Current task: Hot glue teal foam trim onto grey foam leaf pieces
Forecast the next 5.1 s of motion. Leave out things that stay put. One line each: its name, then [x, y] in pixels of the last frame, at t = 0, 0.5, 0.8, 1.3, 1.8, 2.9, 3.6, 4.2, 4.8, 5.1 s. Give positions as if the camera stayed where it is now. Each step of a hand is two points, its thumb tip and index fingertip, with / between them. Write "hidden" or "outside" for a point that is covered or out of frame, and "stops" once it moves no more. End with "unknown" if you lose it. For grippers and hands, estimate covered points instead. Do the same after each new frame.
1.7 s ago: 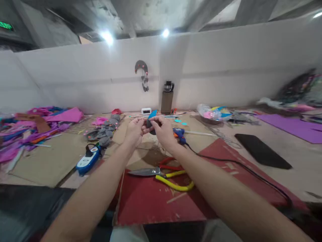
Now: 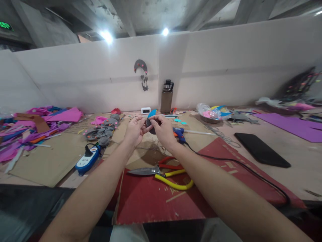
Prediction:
grey foam crescent with teal tip and string: [150, 122] [149, 123] [149, 123] [149, 123] [151, 121] [151, 121] [151, 121] [151, 119] [158, 118] [153, 116]
left hand: [145, 117]/[143, 118] [147, 118]/[146, 118] [147, 118]/[146, 119] [146, 118]/[144, 118] [146, 118]/[145, 118] [147, 118]/[146, 118] [146, 118]/[144, 118] [149, 118]/[147, 117] [150, 127]/[152, 124] [151, 120]/[150, 114]
right hand: [151, 120]/[149, 120] [151, 119]/[149, 120] [151, 120]/[148, 120] [153, 119]/[153, 119] [157, 115]/[156, 115] [155, 116]/[156, 117] [154, 117]/[155, 118] [154, 115]/[155, 117] [158, 115]/[158, 116] [156, 115]/[160, 118]

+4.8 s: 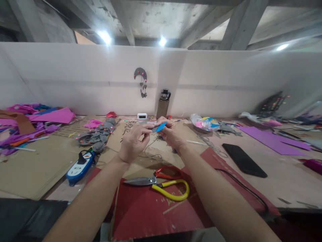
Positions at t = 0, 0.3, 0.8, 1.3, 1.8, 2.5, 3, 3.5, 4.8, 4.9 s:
grey foam crescent with teal tip and string: [158, 128] [153, 126] [153, 131] [152, 131] [148, 126] stops
left hand: [151, 136]/[153, 134] [151, 130]/[150, 124] [155, 130]/[154, 124] [157, 131]/[152, 128] [156, 132]/[146, 123] [156, 132]/[151, 124] stops
right hand: [158, 126]/[158, 126] [157, 125]/[160, 128] [157, 125]/[158, 129] [153, 125]/[152, 125] [153, 124]/[152, 123] [152, 125]/[153, 126] [153, 125]/[155, 123] [152, 125]/[154, 126] [154, 126]/[159, 124] [154, 124]/[160, 122]

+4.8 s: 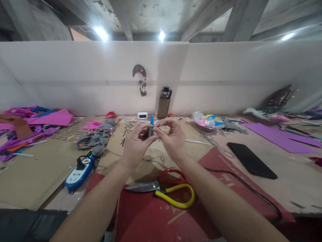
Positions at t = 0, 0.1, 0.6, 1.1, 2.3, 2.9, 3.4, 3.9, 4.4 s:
grey foam crescent with teal tip and string: [151, 128] [151, 128] [150, 129] [149, 129] [149, 135] [149, 136] stops
left hand: [159, 136]/[153, 127] [159, 135]/[151, 127] [159, 137]/[145, 127] [158, 135]/[153, 124] [148, 126]/[149, 125] [149, 127]/[150, 127] [150, 129]/[150, 130] [149, 129]/[149, 130] [148, 127]/[150, 127]
right hand: [155, 129]/[160, 126] [156, 127]/[161, 124] [160, 125]/[160, 124] [159, 127]/[158, 126] [155, 126]/[152, 125] [155, 125]/[154, 130] [153, 129]/[153, 133] stops

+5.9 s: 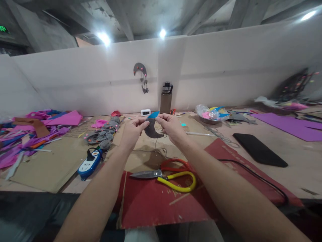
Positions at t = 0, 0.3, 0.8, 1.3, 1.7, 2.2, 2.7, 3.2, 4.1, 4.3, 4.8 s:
grey foam crescent with teal tip and string: [151, 126] [152, 126] [148, 126] [147, 125] [142, 119] [128, 114] [126, 113] [136, 119] stops
blue hot glue gun: [182, 132] [182, 132] [182, 132] [182, 132] [182, 132] [182, 132] [182, 132] [173, 131] [162, 114] stops
left hand: [149, 122]/[150, 121] [152, 122]/[152, 120] [149, 120]/[148, 120] [147, 118]/[148, 119] [141, 116]/[141, 117] [127, 110]/[127, 111] [123, 108]/[125, 110] [133, 112]/[135, 114] stops
right hand: [155, 117]/[157, 121] [155, 118]/[156, 121] [152, 120]/[153, 124] [152, 119]/[152, 121] [152, 118]/[150, 124] [152, 119]/[152, 127] [162, 122]/[164, 131] [173, 137]/[175, 138] [158, 123]/[157, 117] [158, 124]/[157, 118] [158, 124]/[158, 120]

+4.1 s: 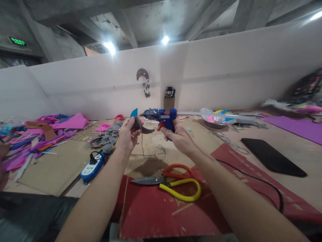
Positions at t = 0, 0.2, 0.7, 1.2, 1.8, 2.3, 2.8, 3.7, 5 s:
grey foam crescent with teal tip and string: [137, 124] [138, 124] [138, 124] [138, 123] [137, 123] [142, 124] [144, 125] [151, 127] [158, 134]
blue hot glue gun: [164, 118] [163, 118] [163, 119] [163, 118] [165, 116] [174, 127] [173, 133] [183, 135] [183, 135]
left hand: [134, 117]/[137, 118] [135, 117]/[138, 119] [136, 117]/[138, 119] [136, 117]/[139, 119] [133, 116]/[136, 118] [139, 118]/[140, 120] [142, 119]/[142, 121] [151, 123]/[151, 122] [158, 127]/[159, 127]
right hand: [160, 127]/[160, 121] [160, 128]/[159, 121] [160, 128]/[160, 124] [160, 128]/[160, 123] [162, 126]/[161, 120] [171, 130]/[173, 131] [171, 135]/[172, 138] [157, 127]/[159, 126] [157, 126]/[159, 128]

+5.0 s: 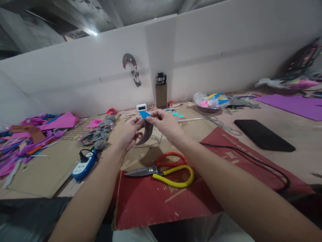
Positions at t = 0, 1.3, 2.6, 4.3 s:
grey foam crescent with teal tip and string: [147, 126] [144, 121] [134, 119] [134, 120]
left hand: [146, 118]/[149, 118] [141, 117]/[141, 116] [127, 116]/[126, 115] [133, 117]/[131, 116]
right hand: [145, 117]/[148, 118] [150, 118]/[150, 115] [151, 122]/[153, 124] unknown

